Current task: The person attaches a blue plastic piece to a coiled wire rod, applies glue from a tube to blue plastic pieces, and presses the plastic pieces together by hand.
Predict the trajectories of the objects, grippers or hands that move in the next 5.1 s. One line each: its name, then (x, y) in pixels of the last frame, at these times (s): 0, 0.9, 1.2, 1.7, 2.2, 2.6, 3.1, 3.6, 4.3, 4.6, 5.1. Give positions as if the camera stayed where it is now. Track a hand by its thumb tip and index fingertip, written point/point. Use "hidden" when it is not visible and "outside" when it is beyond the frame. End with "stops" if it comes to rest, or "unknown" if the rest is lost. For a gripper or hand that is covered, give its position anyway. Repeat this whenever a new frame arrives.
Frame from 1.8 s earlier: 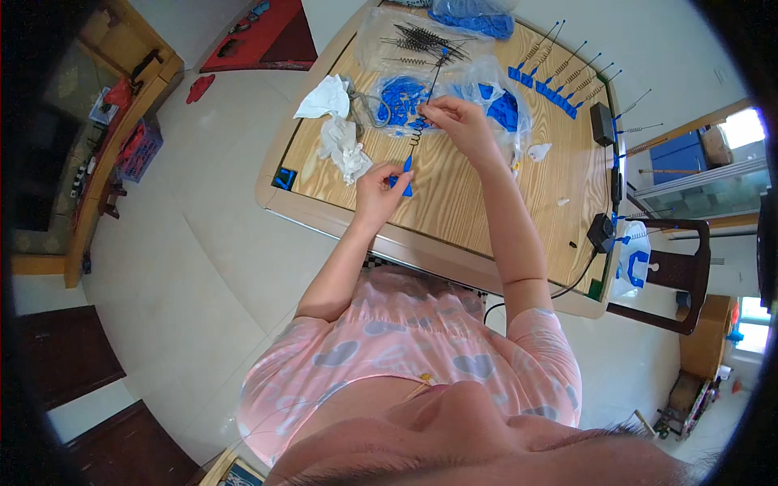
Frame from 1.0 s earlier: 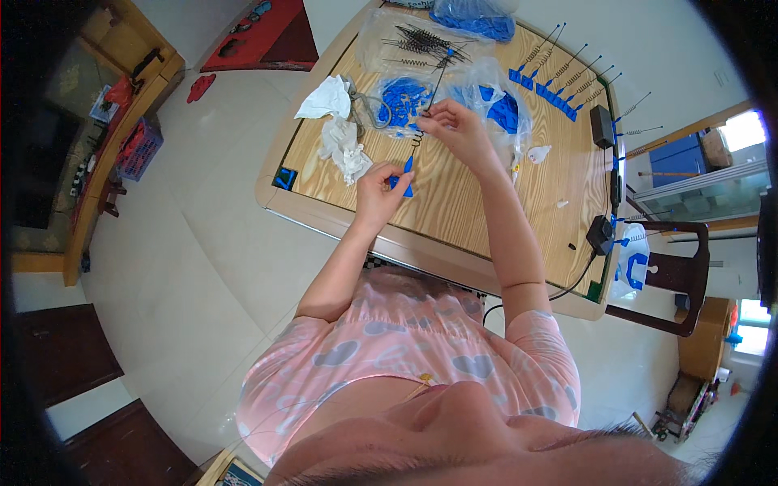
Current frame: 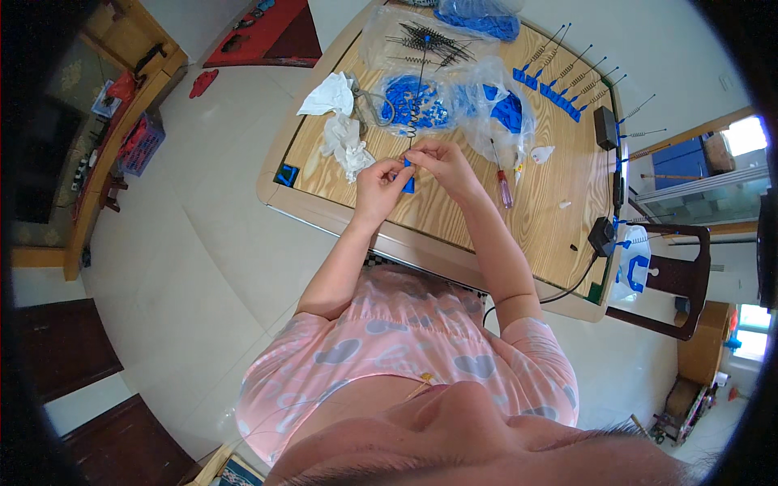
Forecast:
coiled wire rod with blue plastic base: (413, 129) (418, 125) (419, 124) (428, 129) (431, 131) (431, 142) (448, 155) (447, 161) (427, 139) (421, 142) (408, 152)
yellow and black glue tube: (519, 159) (519, 159) (519, 159) (519, 159) (519, 159) (519, 159) (519, 159) (519, 159) (522, 165) (540, 172) (463, 163)
left hand: (410, 170)/(407, 173) (413, 175)/(414, 175) (410, 172)/(408, 171) (413, 174)/(408, 173) (416, 175)/(410, 174) (423, 172)/(418, 164) (440, 178)/(438, 168) (440, 179)/(438, 171) (431, 166)/(425, 167) (424, 176)/(425, 173) (418, 186)/(416, 180)
right hand: (410, 155)/(407, 157) (412, 156)/(413, 157) (408, 159)/(412, 158) (428, 131)/(427, 128) (428, 131)/(429, 132) (428, 155)/(431, 148) (442, 126)/(442, 146) (450, 126)/(444, 146) (523, 165)/(528, 166) (534, 177)/(540, 179) (469, 152)/(465, 145)

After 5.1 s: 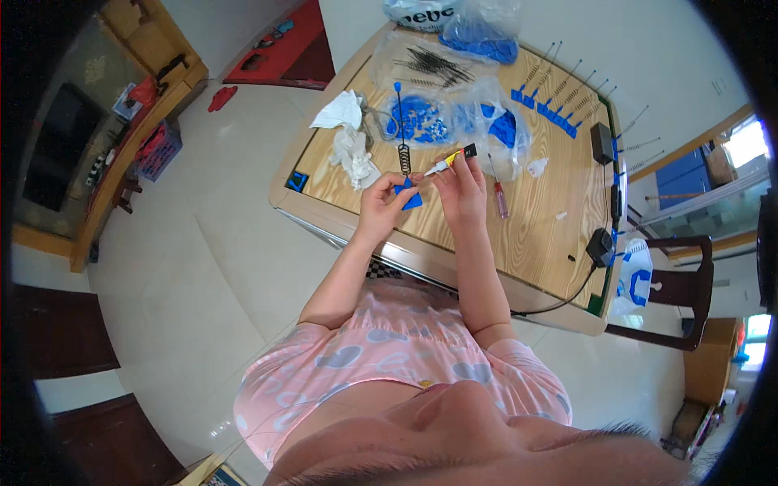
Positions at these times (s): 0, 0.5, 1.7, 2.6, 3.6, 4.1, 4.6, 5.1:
coiled wire rod with blue plastic base: (405, 158) (404, 154) (393, 145) stops
yellow and black glue tube: (450, 160) (435, 154) (430, 150) stops
left hand: (413, 190)/(412, 184) (408, 185)/(405, 179) (402, 179)/(400, 173) (403, 180)/(400, 175) (403, 179)/(400, 174) (406, 179)/(402, 176) (405, 179)/(395, 180) (405, 179)/(393, 181)
right hand: (460, 158)/(456, 152) (444, 148)/(443, 147) (437, 146)/(430, 141) (433, 149)/(427, 144) stops

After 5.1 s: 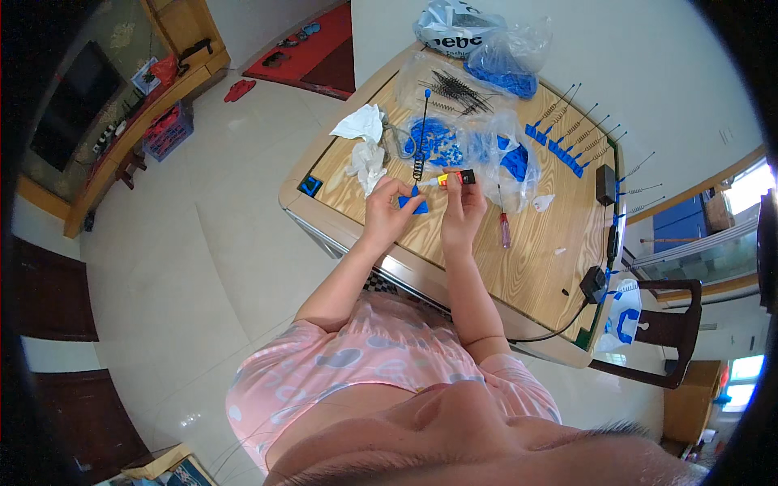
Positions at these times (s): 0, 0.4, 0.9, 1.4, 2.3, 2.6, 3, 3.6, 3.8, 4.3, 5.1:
coiled wire rod with blue plastic base: (418, 165) (421, 166) (421, 166) (420, 162) (421, 163) (421, 163) (412, 155) (418, 158) (419, 157) (377, 154) (347, 144)
yellow and black glue tube: (447, 180) (449, 180) (448, 181) (454, 182) (447, 182) (448, 182) (463, 179) (443, 212) stops
white tissue: (359, 123) (359, 123) (359, 123) (359, 123) (359, 123) (359, 123) (359, 123) (359, 123) (359, 123) (359, 123) (380, 99)
left hand: (420, 198)/(408, 199) (421, 197)/(409, 197) (422, 198)/(410, 197) (419, 196)/(405, 198) (421, 196)/(404, 197) (421, 197)/(404, 198) (417, 195)/(407, 196) (416, 196)/(414, 192) (420, 198)/(421, 194) (388, 194)/(389, 189) (360, 183)/(361, 178)
right hand: (452, 176)/(450, 170) (453, 178)/(452, 171) (454, 178)/(453, 171) (458, 180)/(456, 172) (452, 179)/(452, 172) (452, 179)/(450, 171) (471, 177)/(469, 172) (445, 205)/(453, 196) (447, 203)/(456, 193) (417, 165)/(418, 162) (399, 93)/(405, 91)

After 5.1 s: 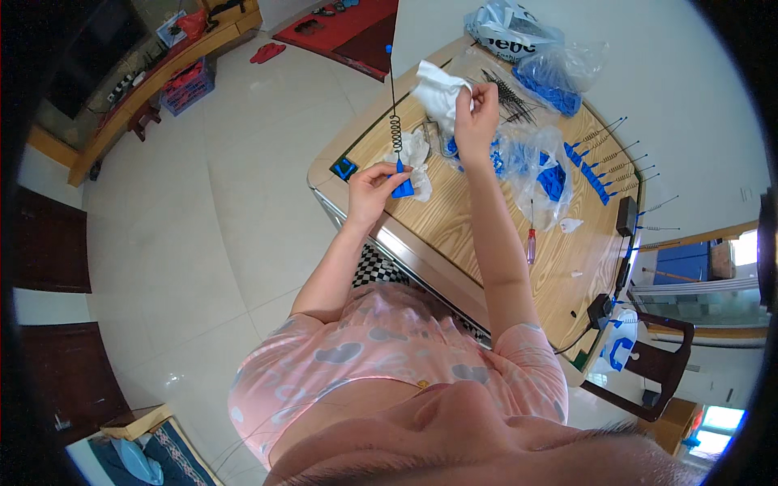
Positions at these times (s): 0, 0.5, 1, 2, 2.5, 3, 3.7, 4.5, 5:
coiled wire rod with blue plastic base: (396, 134) (409, 140) (416, 143) (424, 147) (419, 146) (467, 145) (599, 157) (610, 162) (607, 161)
white tissue: (440, 94) (431, 167) (433, 167) (420, 138) (402, 119) (415, 123) stops
left hand: (403, 177)/(405, 171) (415, 182)/(415, 176) (419, 184)/(418, 179) (424, 186)/(423, 182) (422, 185)/(421, 180) (450, 183)/(450, 178) (464, 200)/(463, 187) (456, 212)/(457, 206) (456, 212)/(457, 207)
right hand: (460, 92)/(467, 91) (433, 176)/(435, 168) (429, 179)/(435, 176) (427, 136)/(426, 125) (410, 128)/(407, 119) (483, 125)/(476, 112) (594, 143)/(590, 139) (607, 154)/(608, 154) (605, 157)/(605, 157)

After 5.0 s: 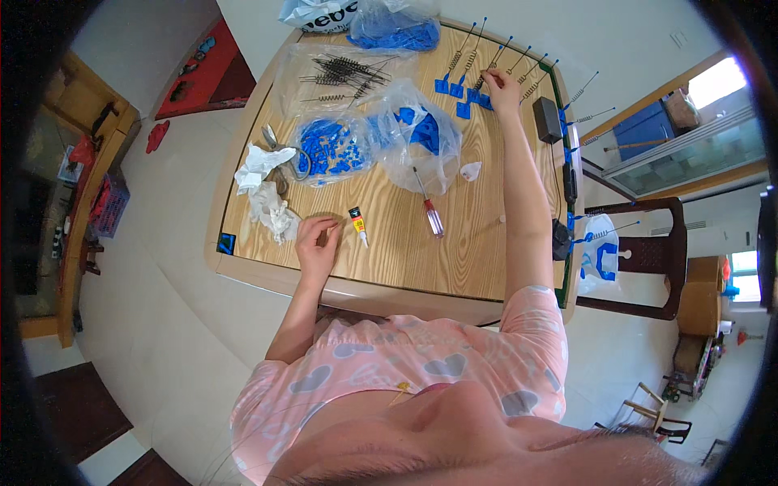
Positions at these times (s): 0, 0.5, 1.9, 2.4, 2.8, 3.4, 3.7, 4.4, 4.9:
right hand: (484, 73)/(486, 71) (520, 77)/(527, 71) (612, 285)/(621, 305) (616, 288)/(622, 304) (612, 285)/(618, 302) (614, 289)/(621, 305) (615, 289)/(622, 305) (604, 302)/(607, 298) (605, 298)/(575, 285)

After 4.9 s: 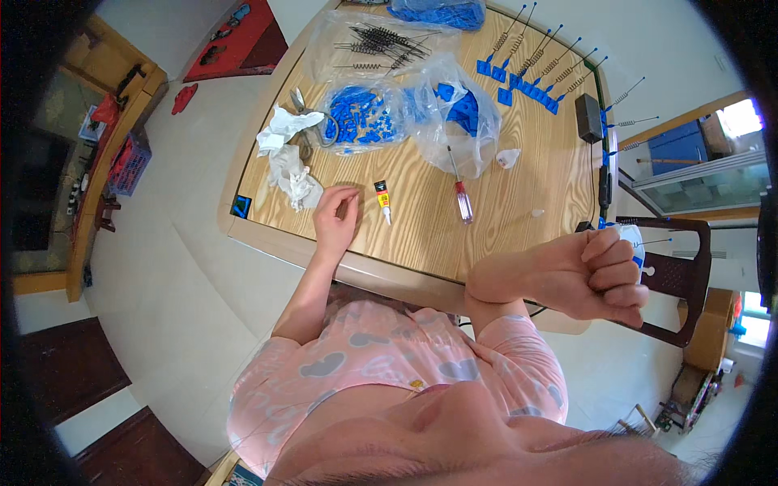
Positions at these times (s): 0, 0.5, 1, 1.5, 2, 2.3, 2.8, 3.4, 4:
yellow and black glue tube: (383, 199) (383, 199) (383, 199) (383, 199) (383, 199) (383, 199) (383, 199) (383, 199) (421, 203)
crumpled off-white tissue: (294, 177) (294, 177) (297, 190) (304, 191) (336, 191) (334, 187) (294, 186) (281, 187) (281, 187)
red-handled screwdriver: (461, 192) (461, 192) (461, 192) (461, 192) (461, 192) (461, 192) (453, 178) (518, 206) (492, 217)
left hand: (353, 198)/(355, 192) (330, 174)/(326, 160) (291, 154)/(277, 141) (303, 188)/(297, 175) (327, 189)/(327, 167) (339, 198)/(323, 170) (297, 208)/(300, 181) (349, 210)/(361, 193) (415, 215)/(419, 195)
right hand: (641, 316)/(614, 297) (591, 174)/(630, 182) (539, 161)/(568, 158) (334, 194)/(323, 169) (334, 166)/(337, 165) (335, 173)/(330, 163) (441, 184)/(445, 170) (509, 209)/(520, 203) (431, 225)/(436, 212)

